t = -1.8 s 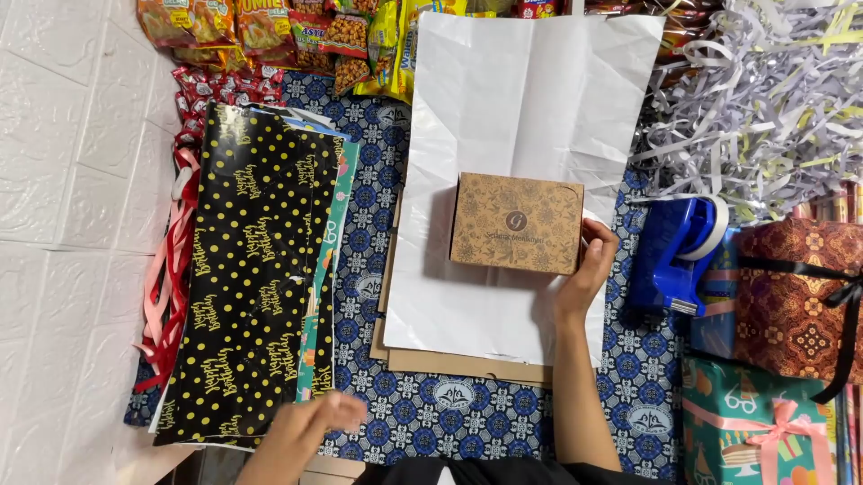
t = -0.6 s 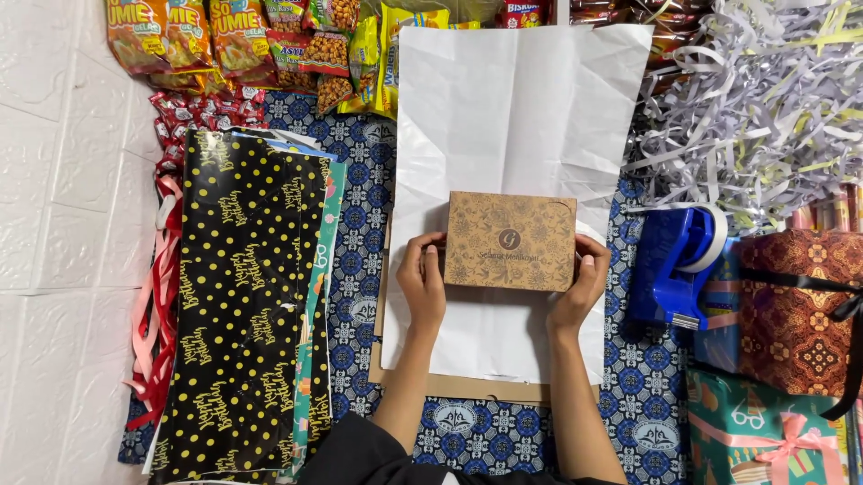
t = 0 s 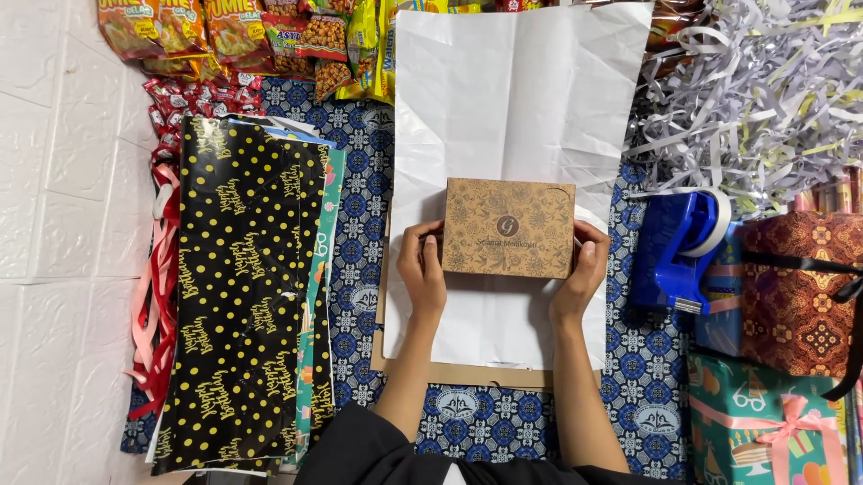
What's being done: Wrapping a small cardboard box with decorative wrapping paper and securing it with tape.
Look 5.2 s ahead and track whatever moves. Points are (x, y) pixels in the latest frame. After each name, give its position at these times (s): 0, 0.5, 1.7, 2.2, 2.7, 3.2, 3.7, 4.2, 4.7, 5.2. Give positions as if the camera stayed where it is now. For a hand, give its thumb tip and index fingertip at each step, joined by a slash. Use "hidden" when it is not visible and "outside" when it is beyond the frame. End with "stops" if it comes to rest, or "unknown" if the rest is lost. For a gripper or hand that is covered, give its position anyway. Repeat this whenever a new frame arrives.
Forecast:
small brown patterned cardboard box: (508, 229) (490, 237) (477, 256) (476, 251) (482, 252) (482, 252) (482, 252) (482, 252) (481, 247) (489, 241)
black and gold dotted wrapping sheet with white back: (507, 178) (507, 178) (507, 178) (507, 178) (507, 178) (487, 194) stops
left hand: (428, 236)/(438, 223) (410, 239)/(420, 229) (413, 271)/(414, 245) (420, 278)/(415, 245) (400, 279)/(386, 244) (371, 275)/(370, 259) (386, 272)/(387, 256) (448, 334)/(456, 318) (459, 369)/(460, 334) (467, 369)/(472, 340)
right hand: (590, 244)/(573, 226) (572, 243)/(561, 226) (537, 286)/(547, 245) (530, 286)/(548, 251) (562, 292)/(575, 258) (583, 282)/(592, 264) (599, 277)/(599, 260) (534, 344)/(539, 313) (490, 381)/(485, 333) (517, 377)/(519, 325)

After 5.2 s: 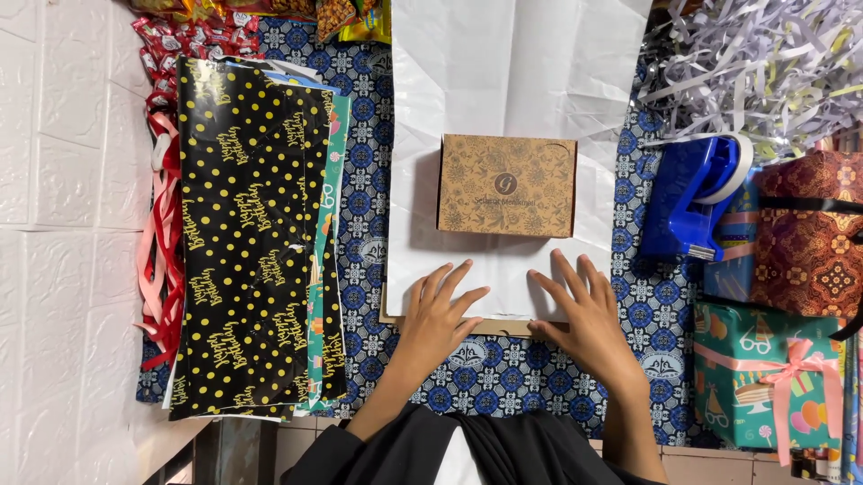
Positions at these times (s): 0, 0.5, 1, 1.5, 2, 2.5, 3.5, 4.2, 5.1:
left hand: (479, 319)/(484, 291) (486, 304)/(476, 302) (485, 258)/(474, 257) (484, 242)/(474, 240) (485, 238)/(471, 232) (486, 205)/(475, 204) (428, 164)/(413, 148) (369, 190)/(378, 180) (494, 247)/(514, 221)
right hand: (529, 326)/(532, 276) (553, 324)/(538, 291) (565, 271)/(564, 267) (567, 253)/(564, 251) (568, 247)/(563, 240) (572, 219)/(575, 201) (512, 244)/(510, 221) (511, 240)/(509, 221) (604, 201)/(587, 181)

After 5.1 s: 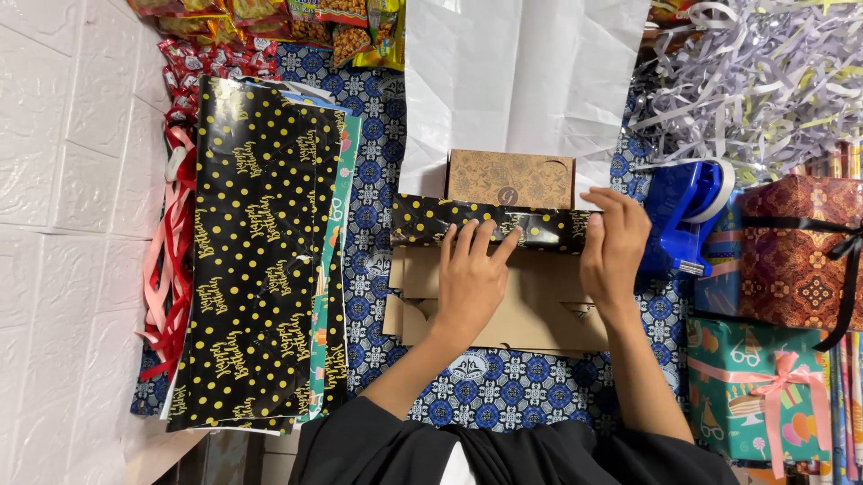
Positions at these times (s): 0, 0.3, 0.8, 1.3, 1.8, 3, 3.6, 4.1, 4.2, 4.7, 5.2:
black and gold dotted wrapping sheet with white back: (515, 139) (511, 134) (519, 128) (497, 200) (510, 220) (512, 211) stops
left hand: (496, 259)/(515, 234) (515, 260)/(518, 234) (522, 257)/(518, 233) (521, 260)/(514, 237) (506, 267)/(507, 258) (466, 269)/(467, 284) (453, 280)/(459, 288) (363, 203)/(376, 185) (391, 190)/(396, 182) (414, 210)/(425, 199) (425, 125)/(424, 144)
right hand: (599, 215)/(584, 197) (551, 78)/(546, 55) outside (546, 186)/(537, 176) (532, 281)/(502, 264) (514, 271)/(497, 263) (515, 267)/(498, 260) (501, 273)/(501, 261) (493, 278)/(500, 260) (506, 264)/(504, 260) (506, 264)/(503, 264)

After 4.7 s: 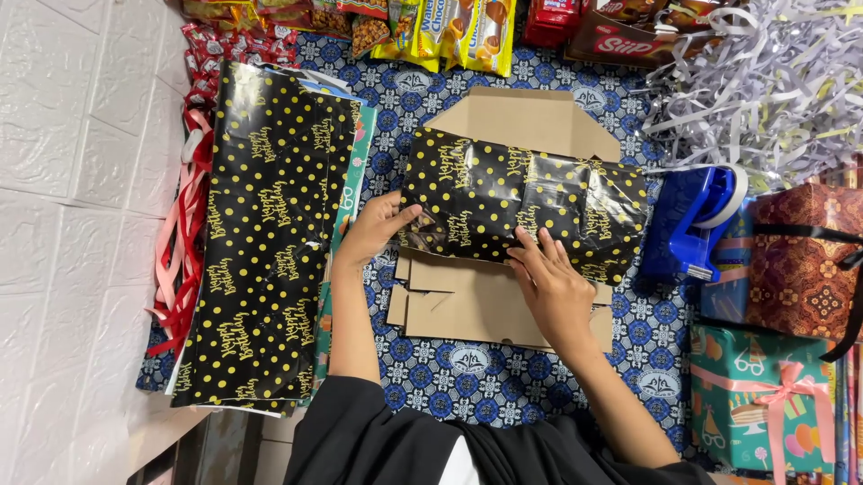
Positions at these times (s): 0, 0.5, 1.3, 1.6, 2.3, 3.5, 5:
left hand: (426, 201)/(437, 191) (442, 118)/(439, 137) (477, 237)/(495, 204) (476, 236)/(496, 208) (478, 235)/(496, 208) (519, 285)/(518, 257) (534, 258)/(525, 253)
right hand: (515, 260)/(513, 255) (515, 260)/(513, 259) (528, 250)/(517, 249) (530, 252)/(519, 251) (640, 188)/(660, 162) (538, 249)/(506, 218) (515, 260)/(496, 229)

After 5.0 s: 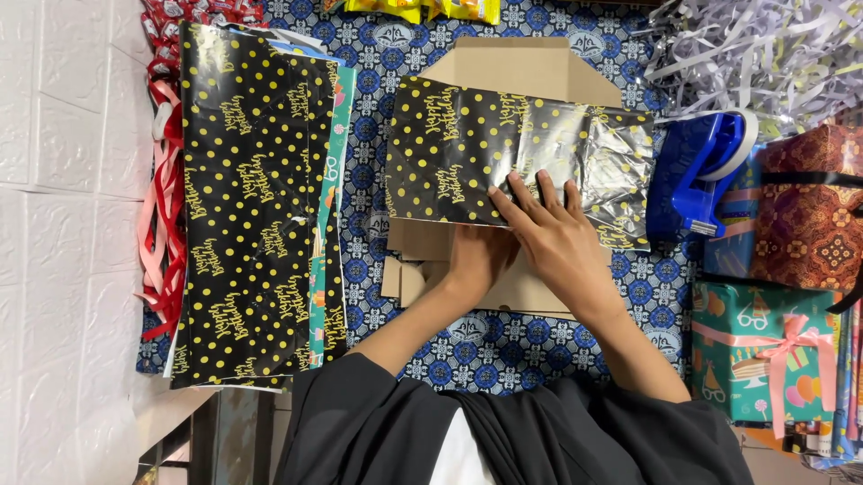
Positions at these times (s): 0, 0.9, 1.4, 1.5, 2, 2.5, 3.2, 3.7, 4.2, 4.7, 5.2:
left hand: (530, 219)/(520, 214) (511, 242)/(512, 226) (498, 227)/(511, 207) (493, 227)/(509, 209) (475, 243)/(498, 216) (474, 247)/(491, 223) (475, 242)/(478, 224) (359, 188)/(373, 155) (421, 170)/(417, 174) (417, 170)/(419, 159) (396, 170)/(384, 145)
right hand: (509, 221)/(488, 190) (515, 223)/(496, 194) (514, 222)/(495, 193) (513, 223)/(494, 194) (509, 224)/(492, 192) (505, 227)/(487, 191) (512, 226)/(493, 192) (493, 233)/(491, 191) (498, 225)/(491, 190) (522, 202)/(498, 188) (528, 190)/(503, 176)

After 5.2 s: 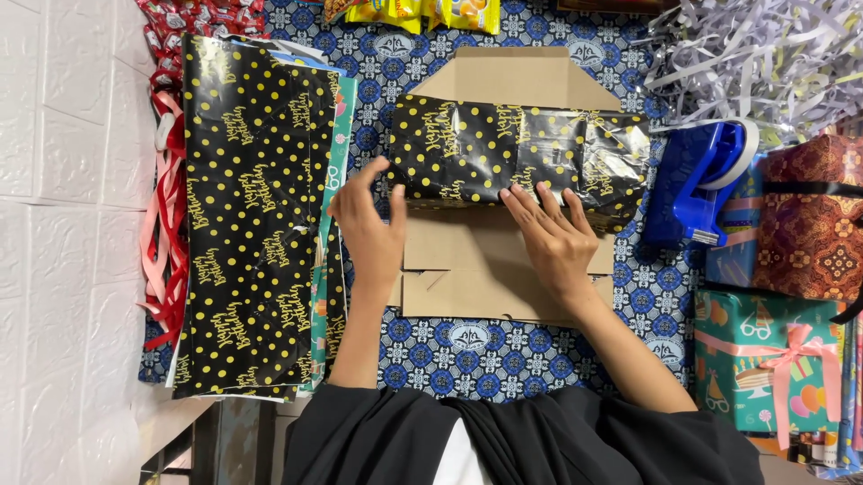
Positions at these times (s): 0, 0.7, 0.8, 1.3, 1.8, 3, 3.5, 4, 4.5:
piece of clear tape: hidden hidden hidden hidden hidden (717, 200) (715, 236) (687, 261) (652, 260)
left hand: (395, 184)/(383, 160) (477, 185)/(500, 176) (477, 184)/(498, 175) (477, 185)/(498, 174) (474, 186)/(498, 173) (462, 187)/(496, 172) (460, 188)/(495, 173) (464, 188)/(496, 173) (471, 188)/(497, 173)
right hand: (527, 204)/(502, 191) (512, 201)/(514, 178) (505, 193)/(517, 169) (523, 194)/(525, 159) (567, 200)/(584, 158) (724, 213)/(721, 214) (723, 249)/(718, 251) (701, 250)/(696, 252) (664, 256)/(671, 248)

